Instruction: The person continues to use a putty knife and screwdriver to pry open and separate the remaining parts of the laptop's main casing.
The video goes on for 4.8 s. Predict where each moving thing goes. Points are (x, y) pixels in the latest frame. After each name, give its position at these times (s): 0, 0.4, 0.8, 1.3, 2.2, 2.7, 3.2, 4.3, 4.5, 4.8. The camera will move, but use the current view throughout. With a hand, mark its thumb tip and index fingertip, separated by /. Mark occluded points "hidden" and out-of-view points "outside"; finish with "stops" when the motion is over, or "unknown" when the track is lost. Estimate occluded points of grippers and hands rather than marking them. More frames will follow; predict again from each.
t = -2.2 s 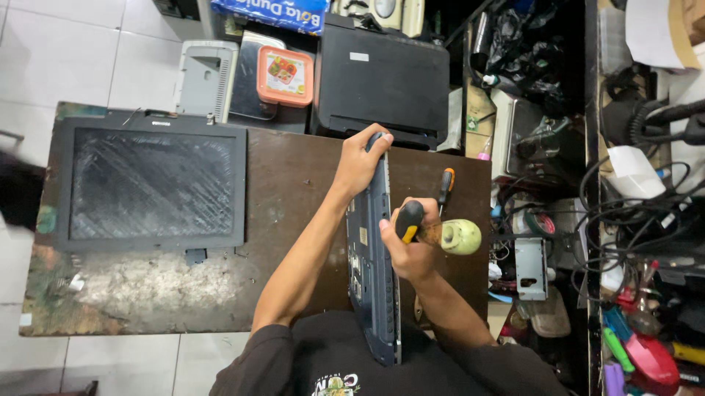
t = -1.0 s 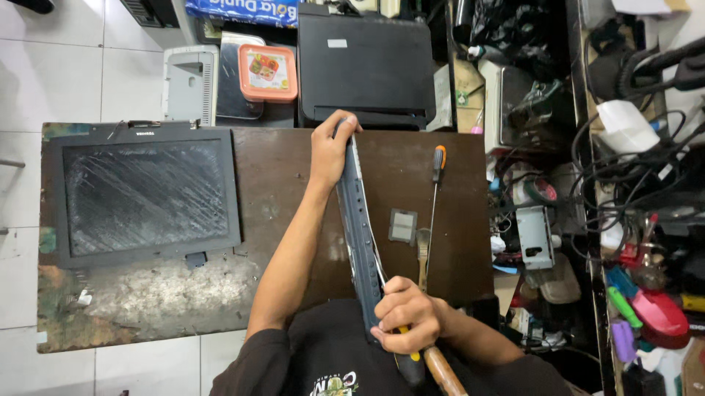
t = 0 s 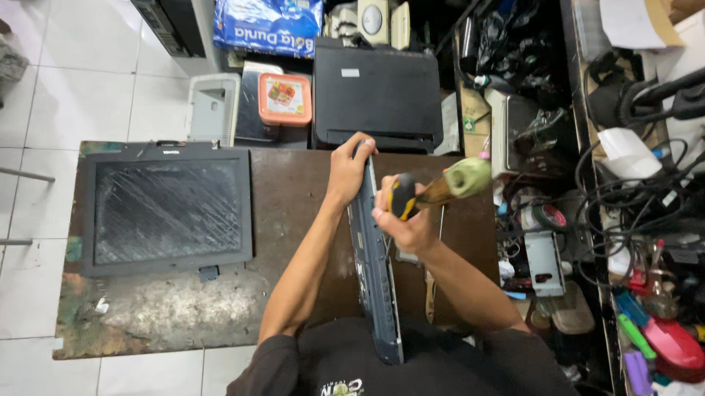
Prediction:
blue-grey laptop base: (372, 259) (373, 258) (377, 258) (376, 260) (377, 246) (380, 236) (384, 279) (376, 244) (376, 244) (383, 248)
yellow and black screwdriver: (402, 199) (408, 218) (391, 221) (391, 221) (420, 275) (352, 280) (346, 243) (413, 355) (412, 345) (451, 318)
putty knife with green-tipped wooden handle: (443, 189) (451, 231) (407, 180) (394, 211) stops
left hand: (372, 139)/(377, 148) (372, 140)/(377, 148) (372, 139)/(377, 146) (370, 139)/(376, 147) (377, 152)/(374, 152) stops
right hand: (373, 209)/(386, 212) (399, 240)/(389, 205) (397, 199)/(410, 181) (390, 210)/(397, 191) (385, 269)/(399, 275) (345, 286)/(339, 273) (339, 259)/(339, 252) (392, 324)/(411, 342) (389, 308)/(414, 321) (425, 303)/(447, 304)

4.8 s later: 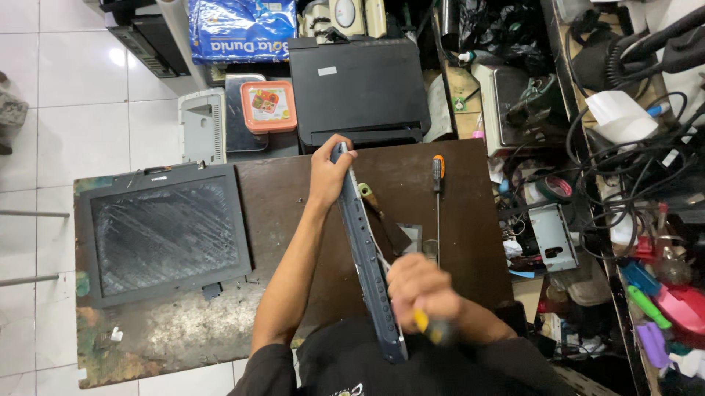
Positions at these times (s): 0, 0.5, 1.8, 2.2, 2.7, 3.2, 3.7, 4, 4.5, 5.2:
blue-grey laptop base: (367, 251) (349, 233) (353, 254) (372, 250) (380, 247) (378, 249) (360, 254) (369, 246) (375, 238) (386, 236)
yellow and black screwdriver: (427, 321) (370, 360) (439, 363) (403, 267) (419, 259) (420, 260) (401, 261) (412, 255) (427, 253) (435, 250)
left hand: (353, 153)/(349, 156) (325, 163)/(324, 160) (324, 160)/(325, 161) (370, 231)/(336, 196) (396, 310)/(388, 270) (371, 299)/(358, 268) (299, 219)/(294, 200) (293, 204)/(296, 197) (338, 233)/(335, 230) (390, 284)/(389, 277)
right hand: (394, 312)/(417, 310) (336, 353)/(357, 357) (402, 352)/(418, 352) (382, 281)/(386, 247) (392, 286)/(404, 242) (387, 287)/(400, 246) (364, 286)/(380, 249) (379, 280)/(392, 242) (391, 279)/(403, 233) (398, 276)/(411, 229)

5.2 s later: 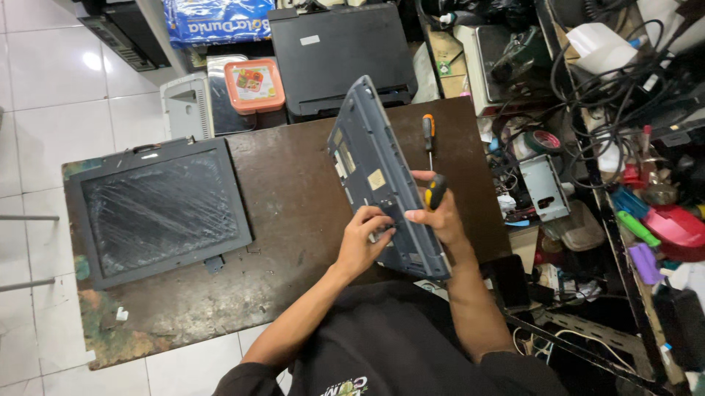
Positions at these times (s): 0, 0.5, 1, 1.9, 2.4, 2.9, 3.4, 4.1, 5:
blue-grey laptop base: (386, 181) (372, 173) (396, 175) (329, 190) (324, 194) (324, 196) (327, 196) (329, 203) (329, 203)
yellow and black screwdriver: (434, 192) (421, 185) (473, 176) (403, 189) (391, 195) (374, 199) (404, 196) (400, 202) (400, 202)
left hand: (393, 230)/(392, 223) (373, 226)/(369, 212) (337, 208)/(323, 196) (296, 230)/(273, 218) (286, 232)/(273, 227) (304, 240)/(292, 223) (360, 272)/(358, 244) (353, 268)/(353, 239) (347, 270)/(349, 240)
right hand: (401, 218)/(410, 173) (386, 202)/(404, 169) (449, 189)/(449, 162) (382, 208)/(389, 181) (382, 202)/(391, 185) (371, 208)/(375, 182) (397, 198)/(404, 178) (408, 218)/(408, 189) (412, 207)/(415, 181)

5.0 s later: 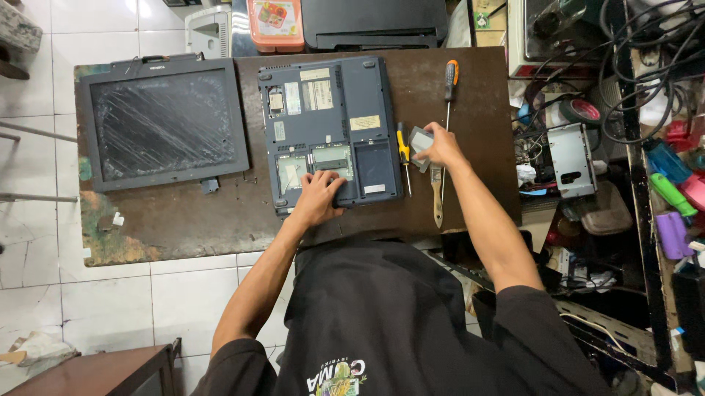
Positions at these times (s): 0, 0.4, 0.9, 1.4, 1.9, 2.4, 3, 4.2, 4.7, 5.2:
yellow and black screwdriver: (403, 150) (403, 150) (403, 150) (403, 150) (402, 144) (388, 134) stops
small grey square cover plate: (421, 146) (435, 128) (429, 124) (433, 110) stops
long orange and black screwdriver: (448, 102) (448, 102) (448, 102) (472, 107) (491, 117) (507, 134) (424, 97) (434, 105) stops
left hand: (338, 213)/(343, 182) (339, 213)/(344, 183) (331, 218)/(338, 187) (323, 223)/(331, 195) (339, 219)/(343, 190) (336, 220)/(341, 191) (343, 216)/(342, 191) (304, 170)/(299, 162) (389, 171)/(393, 150) (398, 138)/(406, 124)
right hand: (416, 160)/(424, 133) (439, 127)/(442, 119) (437, 130)/(441, 121) (407, 138)/(411, 132) (407, 119)/(403, 123) (476, 162)/(476, 151) (421, 149)/(411, 141) (403, 137)/(401, 125) (404, 137)/(401, 127) (406, 121)/(401, 116)

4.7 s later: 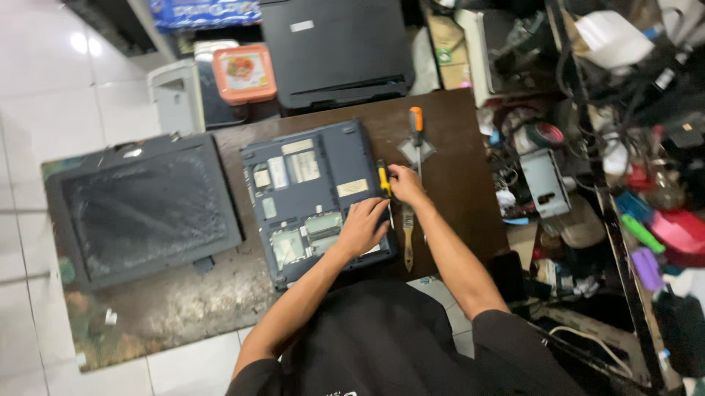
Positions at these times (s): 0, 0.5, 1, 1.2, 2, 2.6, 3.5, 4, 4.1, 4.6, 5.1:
putty knife with green-tipped wooden handle: hidden (399, 169) (390, 162) (382, 161) (385, 157) (382, 144) (369, 114) (367, 138) (370, 148) (371, 176) (385, 167)
left hand: (384, 224)/(386, 204) (388, 188)/(393, 174) (393, 201)/(385, 191) (389, 200)/(378, 191) (378, 210)/(379, 191) (302, 174)/(291, 150) (326, 157)/(312, 136) (326, 155)/(312, 135) (326, 156)/(311, 135) (311, 154)/(307, 135) (310, 156)/(310, 137)
right hand: (390, 179)/(386, 168) (391, 166)/(385, 162) (394, 163)/(387, 157) (397, 163)/(391, 158) (406, 172)/(402, 164) (363, 161)/(380, 150) (356, 110)/(353, 124) (350, 125)/(348, 145) (352, 135)/(349, 154) (353, 162)/(351, 182) (375, 157)/(369, 176)

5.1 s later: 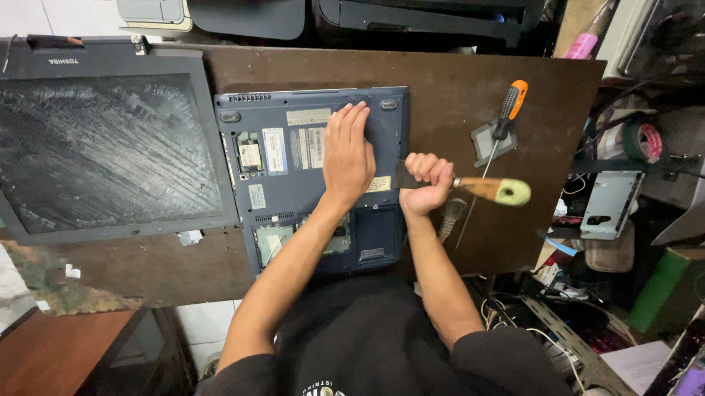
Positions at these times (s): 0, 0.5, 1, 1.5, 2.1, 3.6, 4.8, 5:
putty knife with green-tipped wooden handle: (460, 183) (457, 205) (424, 235) (459, 178) (429, 83) (420, 127) (423, 145) (424, 172)
left hand: (359, 135)/(367, 107) (358, 139)/(369, 111) (335, 151)/(350, 131) (347, 131)/(343, 99) (349, 120)/(335, 81) (337, 116)/(335, 90) (348, 110)/(343, 82) (350, 105)/(351, 93)
right hand: (452, 164)/(432, 184) (446, 183)/(428, 202) (397, 214)/(405, 217) (411, 168)/(407, 158) (370, 90)/(369, 82) (375, 103)/(367, 101) (378, 112)/(374, 104) (392, 132)/(388, 125)

